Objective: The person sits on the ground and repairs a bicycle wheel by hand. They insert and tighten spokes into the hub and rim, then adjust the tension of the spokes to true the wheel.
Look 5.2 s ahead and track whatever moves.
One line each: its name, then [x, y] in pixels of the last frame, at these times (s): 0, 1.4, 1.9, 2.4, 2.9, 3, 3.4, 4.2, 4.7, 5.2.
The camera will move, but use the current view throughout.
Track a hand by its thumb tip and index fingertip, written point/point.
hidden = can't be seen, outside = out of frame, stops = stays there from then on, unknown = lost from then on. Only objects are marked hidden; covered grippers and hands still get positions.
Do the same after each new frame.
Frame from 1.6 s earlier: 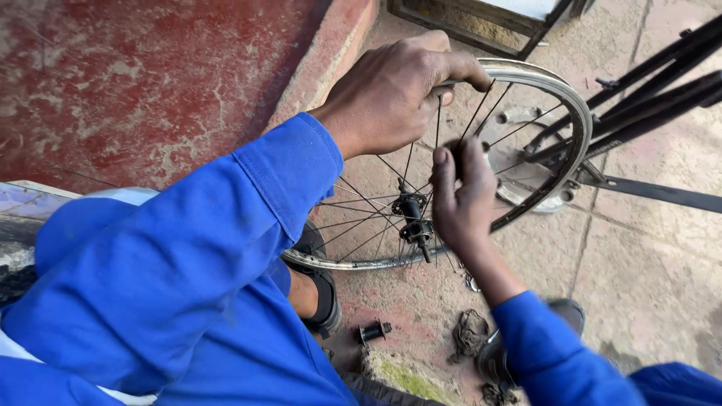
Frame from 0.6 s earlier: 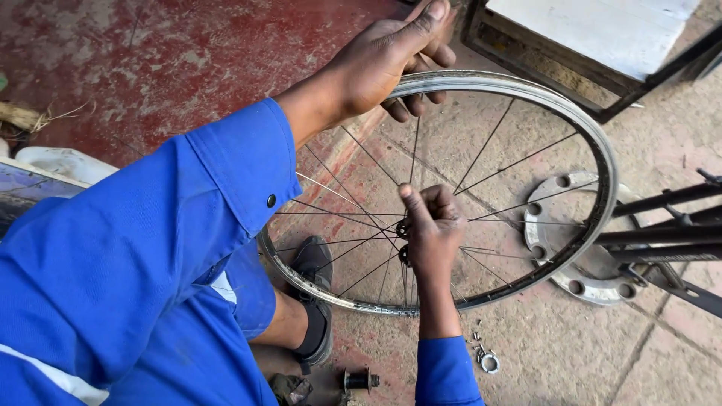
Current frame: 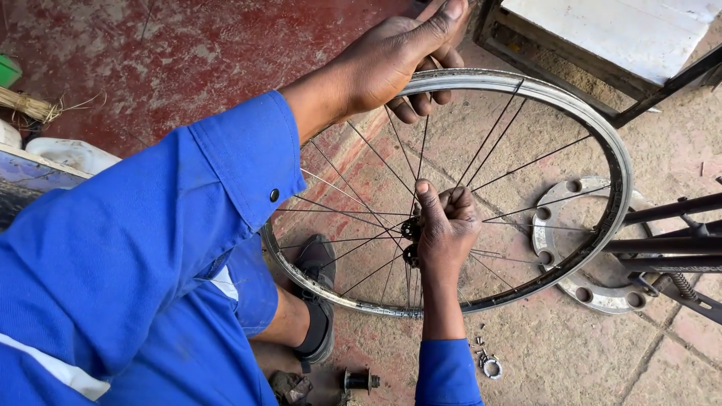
bicycle wheel without tire: [440, 201] [441, 202] [440, 203] [440, 203] [440, 203] [439, 203] [442, 204] [440, 203] [455, 191] [478, 222]
thin black spoke: [491, 132] [496, 135] [494, 135] [493, 135] [493, 135] [492, 134] [487, 134] [493, 128] [541, 140] hidden
left hand: [457, 2]/[462, 68] [465, 25]/[469, 36] [456, 17]/[463, 44] [454, 20]/[466, 42] [452, 16]/[464, 44] [454, 17]/[458, 53] [457, 21]/[457, 64] [393, 117]/[402, 114] [440, 144]/[460, 124] [465, 242]/[549, 155]
right hand: [424, 183]/[444, 211] [425, 187]/[446, 216] [420, 186]/[443, 215] [422, 185]/[446, 216] [421, 184]/[445, 217] [421, 185]/[445, 217] [419, 185]/[443, 214] [421, 192]/[448, 199] [445, 187]/[468, 204] [479, 209]/[493, 179]

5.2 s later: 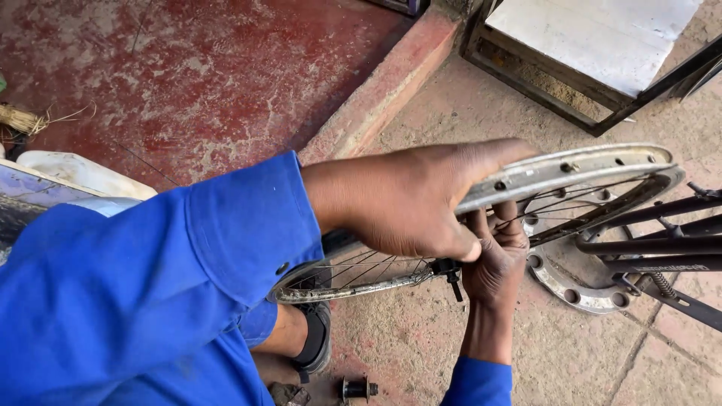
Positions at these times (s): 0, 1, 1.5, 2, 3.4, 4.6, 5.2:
bicycle wheel without tire: [474, 226] [455, 229] [460, 232] [463, 233] [464, 356] [463, 361] [440, 345]
left hand: [465, 244]/[540, 162] [458, 227]/[551, 144] [465, 233]/[555, 175] [473, 237]/[530, 201] outside/[505, 309] outside/[501, 352] outside/[489, 334]
right hand: [473, 213]/[486, 186] [533, 313]/[523, 304] [482, 326]/[484, 327] [474, 300]/[473, 305] outside outside outside

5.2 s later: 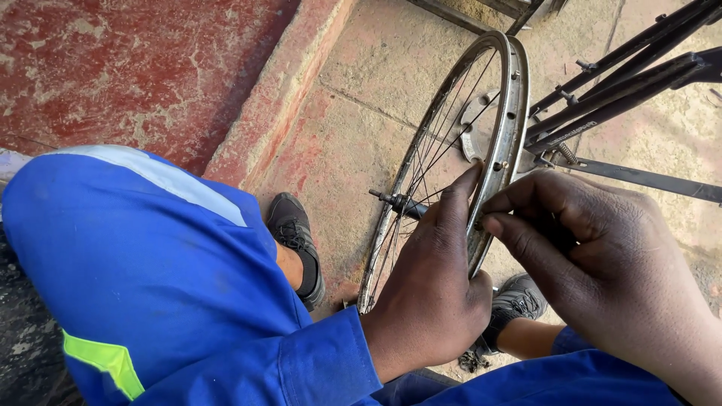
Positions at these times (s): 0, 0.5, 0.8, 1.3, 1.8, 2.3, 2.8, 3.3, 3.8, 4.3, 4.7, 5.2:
left hand: [472, 275]/[478, 166] [467, 277]/[482, 165] [466, 277]/[481, 167] [463, 278]/[481, 167] [471, 264]/[485, 165] [464, 272]/[483, 165] [471, 268]/[480, 167] [476, 265]/[472, 196] [470, 263]/[475, 226] [472, 265]/[474, 238] [477, 263]/[474, 233] [495, 273]/[491, 223]
right hand: [494, 219]/[489, 226] [490, 228]/[487, 231] [485, 232]/[492, 234] [480, 238]/[483, 239] [491, 237]/[496, 239] [491, 233]/[497, 230] [476, 243]/[495, 239] [481, 227]/[513, 229] [473, 226]/[504, 225] [488, 226]/[500, 234] [488, 228]/[501, 226] [490, 220]/[514, 227]

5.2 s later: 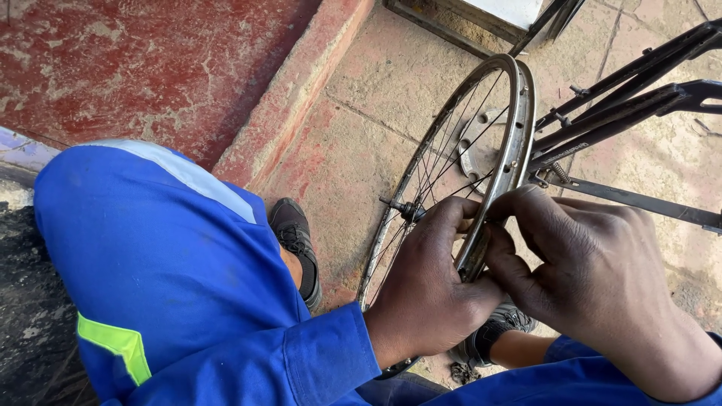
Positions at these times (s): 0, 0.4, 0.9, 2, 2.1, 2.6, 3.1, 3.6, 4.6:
bicycle wheel without tire: [447, 208] [452, 212] [453, 213] [457, 211] [453, 212] [459, 214] [463, 231] [483, 228] [492, 221]
left hand: [497, 275]/[493, 229] [471, 228]/[503, 215] [477, 222]/[503, 216] [478, 201]/[482, 218] [481, 204]/[481, 220] [495, 209]/[494, 210] [491, 212]/[486, 212] [504, 196]/[491, 188] [514, 216]/[516, 211]
right hand: [492, 227]/[514, 234] [504, 226]/[524, 229] [496, 221]/[523, 234] [477, 225]/[486, 234] [474, 223]/[490, 241] [492, 214]/[506, 241] [483, 223]/[474, 226] [495, 221]/[497, 229] [504, 231]/[518, 242]

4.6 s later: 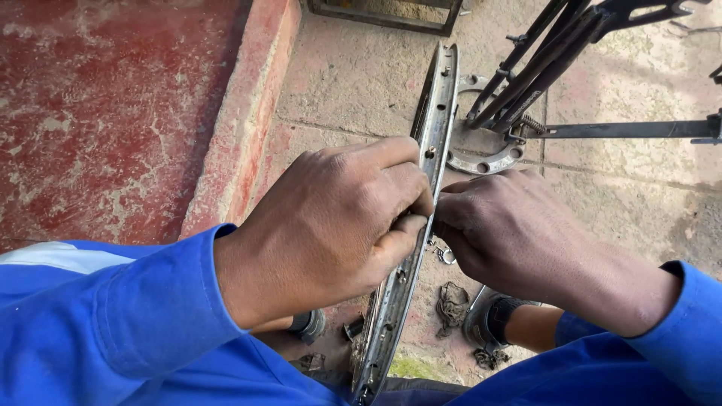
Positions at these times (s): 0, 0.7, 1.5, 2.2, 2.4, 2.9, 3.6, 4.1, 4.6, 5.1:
bicycle wheel without tire: [411, 223] [408, 213] [401, 219] [396, 215] [398, 217] [395, 217] [396, 218] stops
left hand: [414, 219]/[410, 214] [425, 263]/[437, 201] [437, 283]/[423, 243] [437, 294]/[427, 249] [434, 298]/[423, 254] [432, 299]/[420, 256] [434, 299]/[420, 258] [434, 299]/[422, 252] [439, 301]/[429, 245] [435, 306]/[433, 247]
right hand: [439, 225]/[457, 232] [430, 218]/[443, 225] [417, 230]/[455, 242] [430, 248]/[452, 242] [426, 248]/[439, 237] [417, 252]/[432, 246] [418, 248]/[427, 245] [430, 270]/[427, 263] [507, 195]/[459, 174] [471, 196]/[462, 199]

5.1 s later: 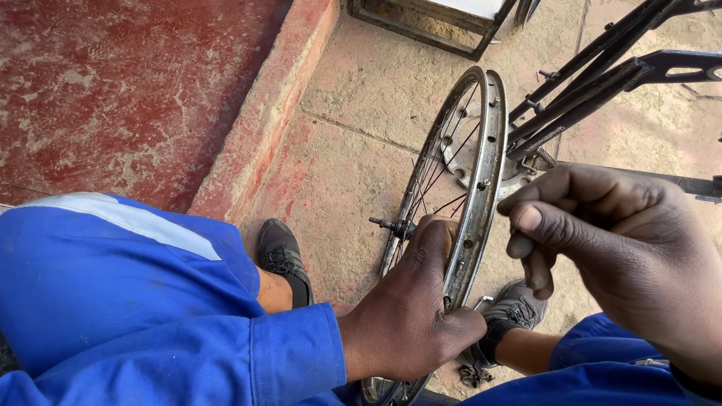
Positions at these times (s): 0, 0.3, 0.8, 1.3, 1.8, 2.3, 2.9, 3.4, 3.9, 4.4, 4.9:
small metal spoke nipple: hidden hidden [483, 235] [464, 241] [464, 240] [463, 241] [463, 242] [463, 242] [463, 242] hidden hidden
right hand: [520, 214]/[507, 216] [519, 233]/[491, 226] [491, 237]/[492, 240] [474, 248]/[478, 251] [474, 249]/[477, 251] [473, 245]/[479, 252] [470, 248]/[478, 253] [470, 241]/[484, 255] [469, 240]/[484, 254] [465, 248]/[480, 260] [467, 249]/[471, 254]

